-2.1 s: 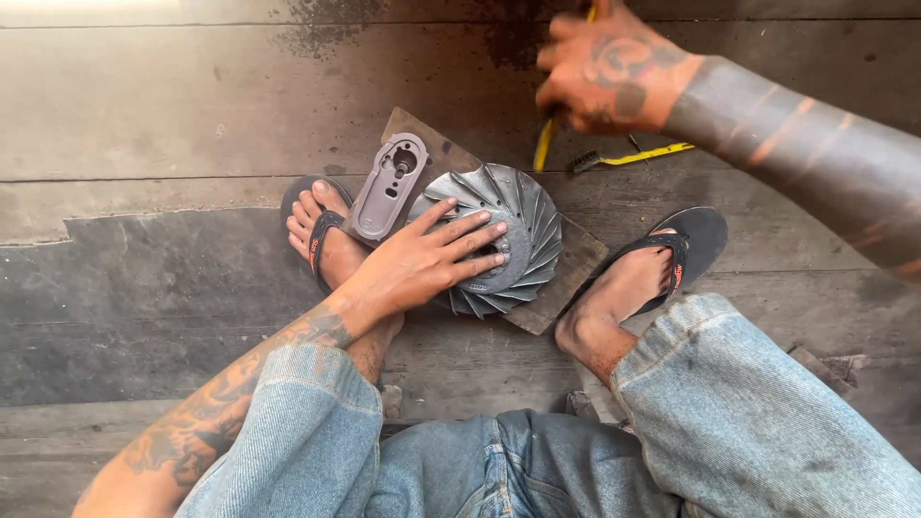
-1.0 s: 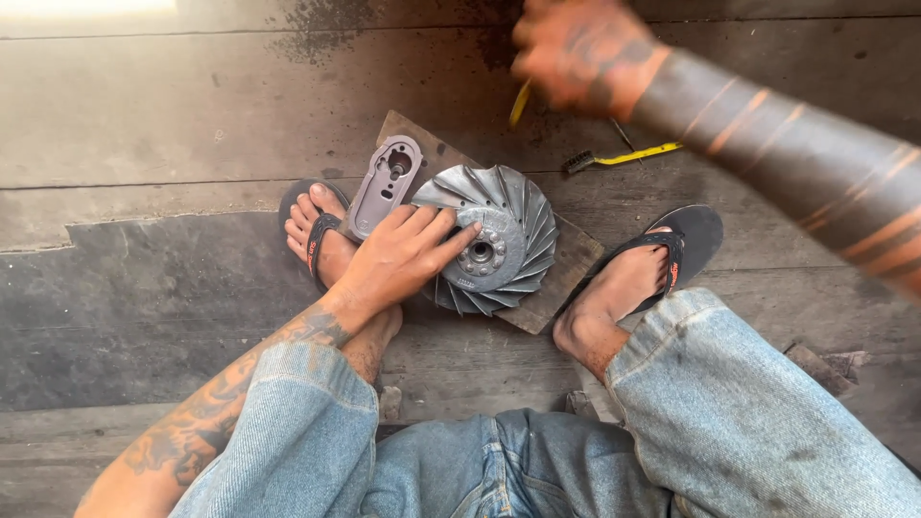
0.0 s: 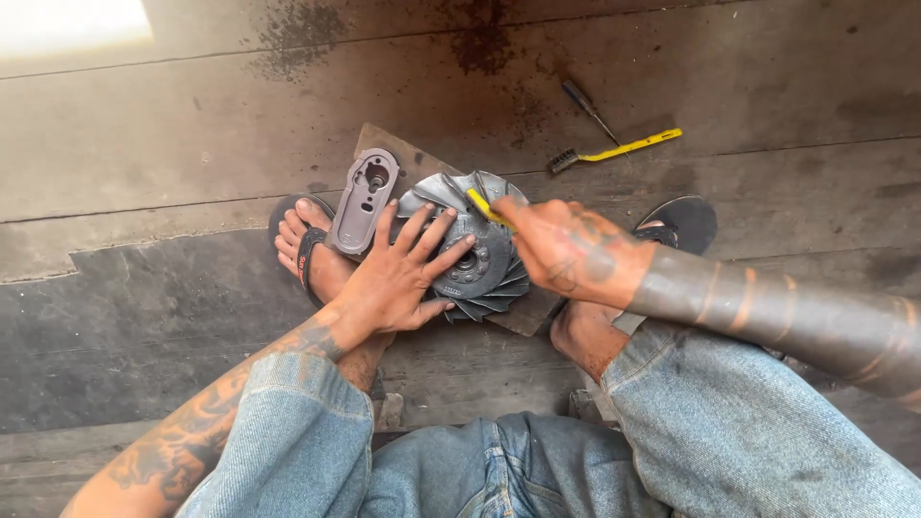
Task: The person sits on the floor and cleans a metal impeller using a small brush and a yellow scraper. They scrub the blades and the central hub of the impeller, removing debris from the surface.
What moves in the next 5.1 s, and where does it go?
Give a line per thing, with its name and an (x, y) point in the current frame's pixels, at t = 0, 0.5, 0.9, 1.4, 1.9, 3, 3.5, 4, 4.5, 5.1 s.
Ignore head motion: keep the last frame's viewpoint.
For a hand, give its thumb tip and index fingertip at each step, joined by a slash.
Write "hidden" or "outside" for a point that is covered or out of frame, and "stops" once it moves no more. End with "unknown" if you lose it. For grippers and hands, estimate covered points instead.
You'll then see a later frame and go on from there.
round metal impeller: (462, 246) (461, 245) (458, 247) (463, 246) (460, 245) (447, 247) (453, 245) (448, 249) (440, 260) (445, 273)
yellow scraper brush: (515, 233) (499, 218) (494, 221) (480, 210) (485, 207) (498, 214) (467, 211) (482, 197) (501, 149) (481, 91)
left hand: (451, 304)/(474, 240) (451, 302)/(470, 240) (444, 303)/(465, 242) (409, 300)/(456, 254) (401, 292)/(454, 255) (417, 275)/(431, 260) (425, 291)/(438, 269) (418, 276)/(434, 265) (408, 267)/(422, 261) (418, 280)/(424, 254)
right hand: (521, 245)/(504, 216) (488, 227)/(482, 195) (482, 217)/(471, 201) (468, 230)/(467, 209) (464, 217)/(476, 222) (486, 217)/(501, 216) (453, 220)/(450, 204) (477, 208)/(477, 198) (479, 167)/(471, 169) (480, 135)/(477, 141)

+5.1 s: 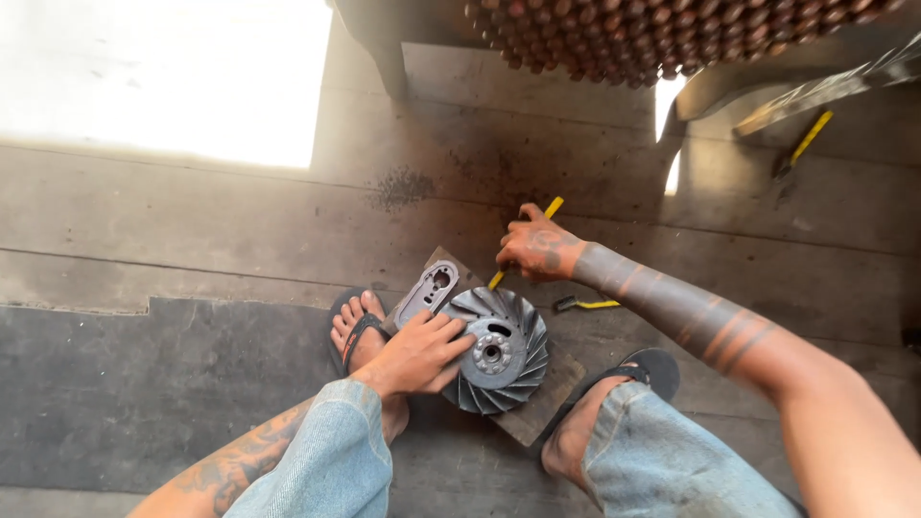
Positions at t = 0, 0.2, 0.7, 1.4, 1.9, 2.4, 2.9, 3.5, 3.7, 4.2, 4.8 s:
round metal impeller: (492, 350) (491, 353) (483, 370) outside outside (482, 368) (485, 358) stops
yellow scraper brush: (525, 243) (524, 253) (583, 250) (881, 486) (675, 488) (585, 333) (558, 329) (556, 328) (550, 323) (533, 330) (538, 333)
left hand: (462, 360)/(470, 340) (460, 389)/(472, 340) (453, 393)/(467, 346) (157, 394)/(154, 366) outside (491, 408)/(482, 373) (494, 395)/(487, 356) (477, 389)/(466, 352) stops
right hand: (519, 270)/(518, 273) (516, 276)/(512, 278) (565, 272)/(552, 274) (833, 498)/(764, 448) (623, 482)/(630, 461) (552, 345)/(561, 334) (534, 337)/(539, 328) (526, 340)/(530, 333) (517, 336)/(523, 329) (506, 339)/(512, 332) (509, 339)/(515, 334)

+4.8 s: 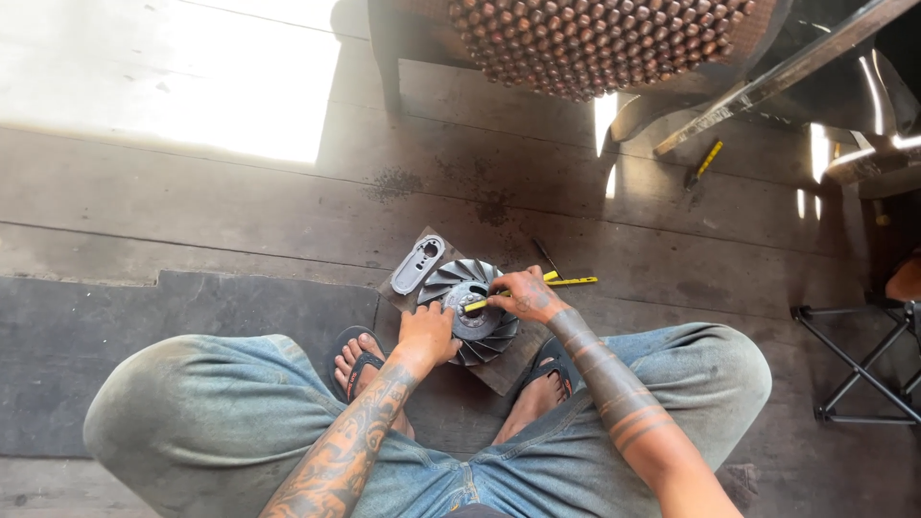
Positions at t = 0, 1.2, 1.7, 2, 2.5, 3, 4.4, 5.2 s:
yellow scraper brush: (511, 291) (524, 282) (517, 285) (516, 284) (520, 280) (525, 276) (515, 286) (511, 289)

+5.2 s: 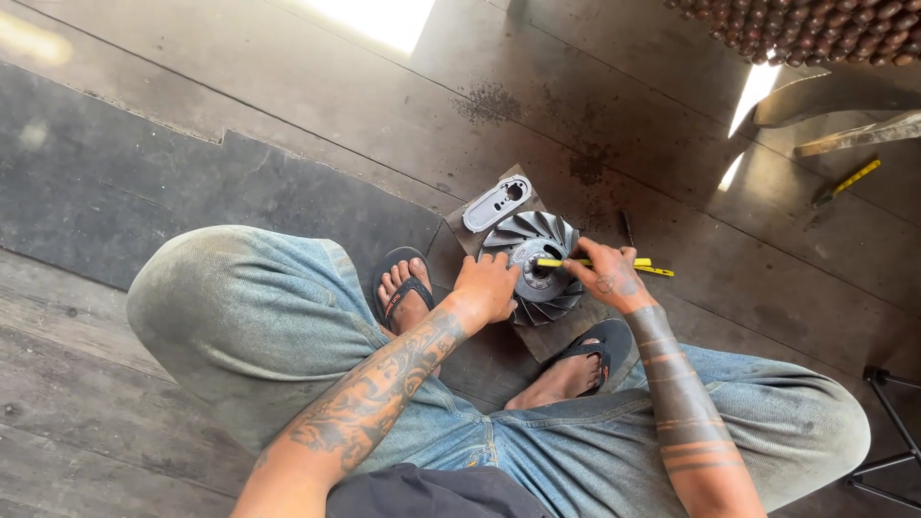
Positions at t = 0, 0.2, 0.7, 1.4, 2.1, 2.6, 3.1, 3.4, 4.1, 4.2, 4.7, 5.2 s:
yellow scraper brush: (591, 262) (608, 253) (603, 255) (616, 253) (594, 266) (578, 260) (575, 248) (593, 255) (649, 264) (590, 277) (630, 269) (652, 271)
left hand: (515, 305)/(512, 274) (514, 306)/(511, 274) (511, 305)/(508, 271) (506, 288)/(508, 257) (505, 288)/(506, 264) (497, 291)/(496, 261) (479, 294)/(475, 267) (489, 290)/(482, 262) (511, 292)/(515, 253) stops
right hand: (567, 263)/(576, 260) (577, 257)/(587, 253) (575, 259)/(582, 255) (581, 259)/(589, 255) (567, 266)/(574, 263) (550, 256)/(556, 256) (541, 252)/(548, 254) (559, 269)/(564, 262) (608, 268)/(617, 266) (572, 276)/(578, 273) (600, 267)/(608, 268) (618, 270)/(621, 268)

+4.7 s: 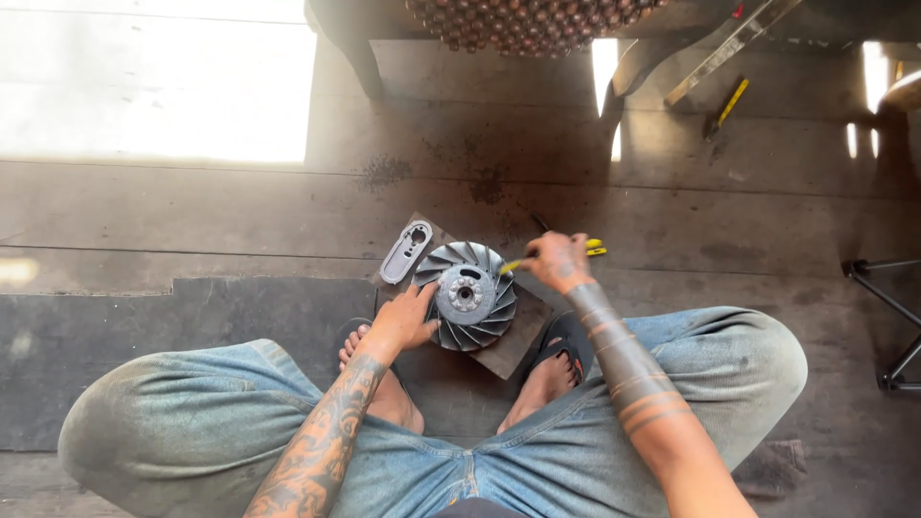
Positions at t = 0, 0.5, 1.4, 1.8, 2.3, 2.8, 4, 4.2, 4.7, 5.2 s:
yellow scraper brush: (550, 256) (573, 250) (542, 252) (564, 239) (542, 266) (546, 267) (551, 282) (569, 286) (565, 299) (546, 303)
left hand: (441, 321)/(436, 283) (439, 322)/(434, 283) (441, 334)/(435, 283) (441, 355)/(439, 291) (443, 356)/(438, 289) (443, 355)/(438, 289) (458, 336)/(453, 285) (461, 329)/(468, 283) (474, 303)/(475, 270) (469, 290)/(476, 261)
right hand: (523, 265)/(532, 263) (543, 261)/(546, 258) (520, 267)/(524, 262) (532, 253)/(537, 250) (528, 273)/(524, 278) (532, 274)/(527, 280) (531, 291)/(536, 287) (539, 294)/(544, 291) (539, 308)/(546, 301) (523, 307)/(532, 302)

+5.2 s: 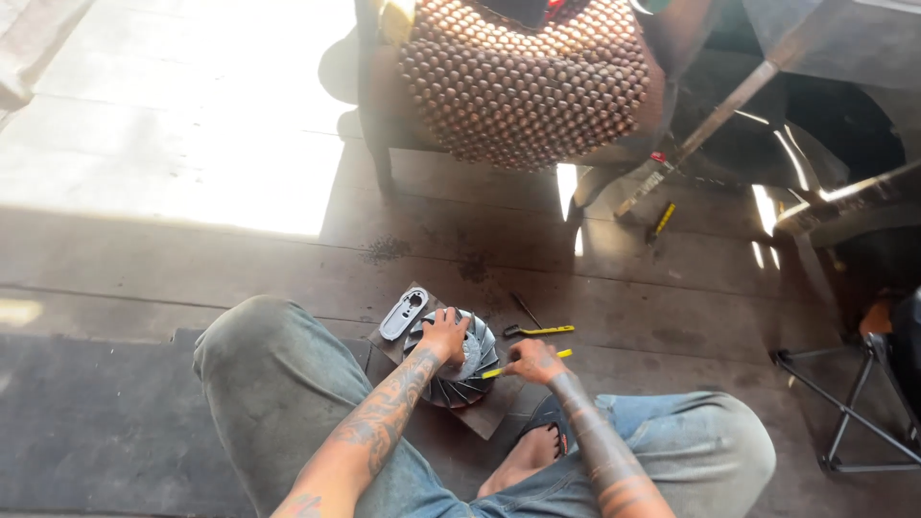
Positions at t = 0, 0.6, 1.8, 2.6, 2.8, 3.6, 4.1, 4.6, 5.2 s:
yellow scraper brush: (527, 364) (514, 371) (486, 327) (488, 325) (491, 327) (518, 312) (570, 347) (569, 353) hidden
left hand: (460, 350)/(466, 325) (459, 361)/(464, 333) (438, 374)/(444, 340) (439, 377)/(442, 343) (437, 378)/(439, 342) (438, 376)/(441, 340) (437, 378)/(439, 342) (440, 378)/(440, 338) (436, 365)/(433, 331)
right hand: (507, 367)/(514, 363) (494, 371)/(498, 368) (465, 343)/(472, 340) (465, 342)/(472, 336) (469, 340)/(475, 333) (490, 330)/(497, 323) (545, 338)/(553, 337) (550, 348)/(546, 332) (534, 336)/(540, 329)

